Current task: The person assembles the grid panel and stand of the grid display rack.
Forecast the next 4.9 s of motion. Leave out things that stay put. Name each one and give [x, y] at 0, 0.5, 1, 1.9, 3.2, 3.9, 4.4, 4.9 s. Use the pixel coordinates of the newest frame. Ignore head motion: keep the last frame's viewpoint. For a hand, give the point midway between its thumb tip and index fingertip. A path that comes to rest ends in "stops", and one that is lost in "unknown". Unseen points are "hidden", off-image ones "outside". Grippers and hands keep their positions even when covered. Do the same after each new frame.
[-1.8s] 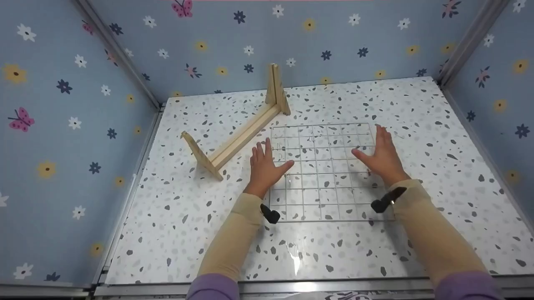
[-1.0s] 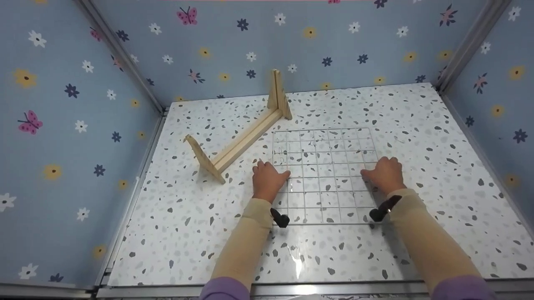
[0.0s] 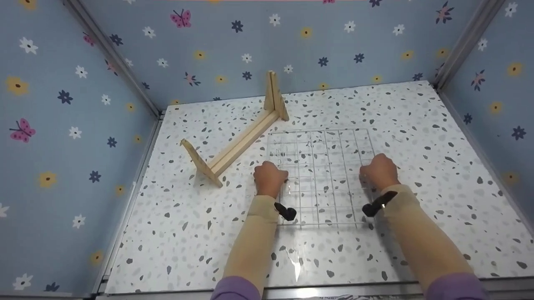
white wire grid panel: [325, 174] [319, 169] [322, 165] [321, 159] [325, 144] [325, 137] [324, 134] [324, 130]
left hand: [273, 168] [263, 158] [263, 154] [264, 146] [262, 133] [261, 126] [260, 124] [260, 121]
right hand: [361, 166] [356, 162] [363, 151] [361, 143] [368, 128] [370, 120] [370, 116] [370, 114]

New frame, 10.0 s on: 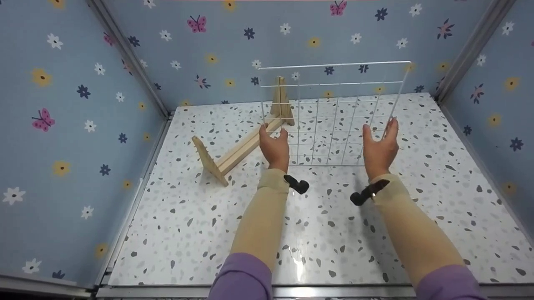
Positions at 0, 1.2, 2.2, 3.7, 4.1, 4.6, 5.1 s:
white wire grid panel: [328, 126] [328, 125] [328, 126] [344, 117] [351, 114] [358, 113] [362, 113]
left hand: [268, 121] [269, 122] [269, 123] [238, 108] [214, 101] [190, 108] [186, 125]
right hand: [373, 116] [324, 120] [318, 116] [333, 111] [338, 108] [345, 106] [349, 106]

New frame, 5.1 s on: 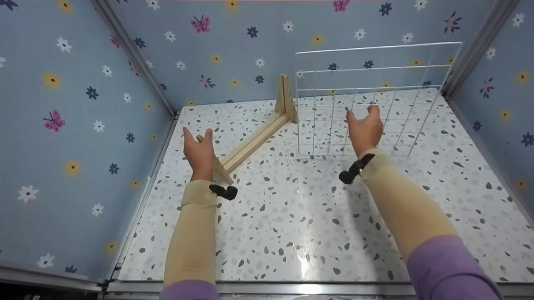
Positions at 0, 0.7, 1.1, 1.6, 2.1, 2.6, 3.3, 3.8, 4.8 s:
white wire grid panel: [366, 110] [370, 111] [371, 112] [375, 110] [385, 105] [387, 97] [393, 88] [398, 83] [400, 68]
wooden stand: [254, 142] [253, 142] [254, 143] [254, 143] [255, 142] [259, 140] [265, 141] [272, 140] [282, 142]
left hand: [190, 124] [195, 130] [195, 133] [196, 134] [197, 132] [200, 129] [207, 125] [213, 123] [224, 120]
right hand: [353, 103] [356, 105] [357, 105] [360, 104] [371, 99] [370, 92] [379, 84] [383, 78] [385, 63]

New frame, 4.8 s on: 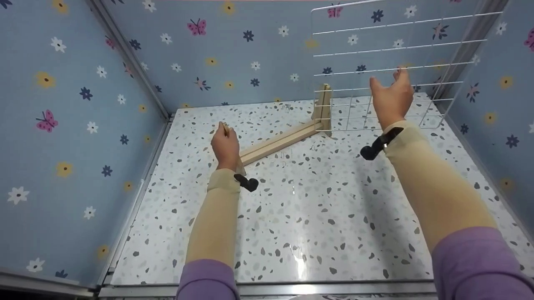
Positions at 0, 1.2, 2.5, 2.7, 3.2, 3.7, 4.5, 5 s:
white wire grid panel: [393, 72] [400, 62] [411, 42] [414, 39] [421, 34] [413, 35] [405, 34] [395, 33]
wooden stand: [279, 143] [288, 144] [292, 147] [292, 147] [293, 148] [298, 150] [307, 151] [310, 151]
left hand: [220, 122] [227, 117] [229, 114] [230, 115] [232, 115] [235, 120] [246, 120] [249, 115]
right hand: [378, 67] [383, 57] [396, 36] [399, 33] [406, 25] [401, 28] [391, 27] [382, 26]

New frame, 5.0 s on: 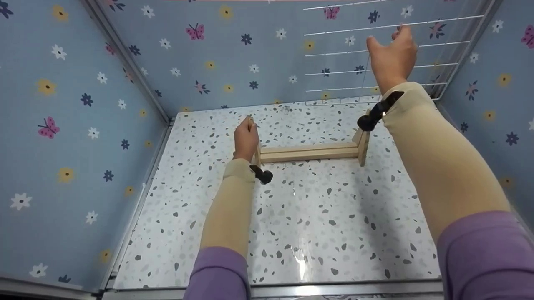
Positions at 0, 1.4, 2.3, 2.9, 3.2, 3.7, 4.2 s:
white wire grid panel: [390, 33] [369, 38] [353, 45] [344, 48] [339, 49] [333, 52] [327, 54]
right hand: [377, 27] [357, 31] [340, 39] [331, 43] [328, 44] unknown

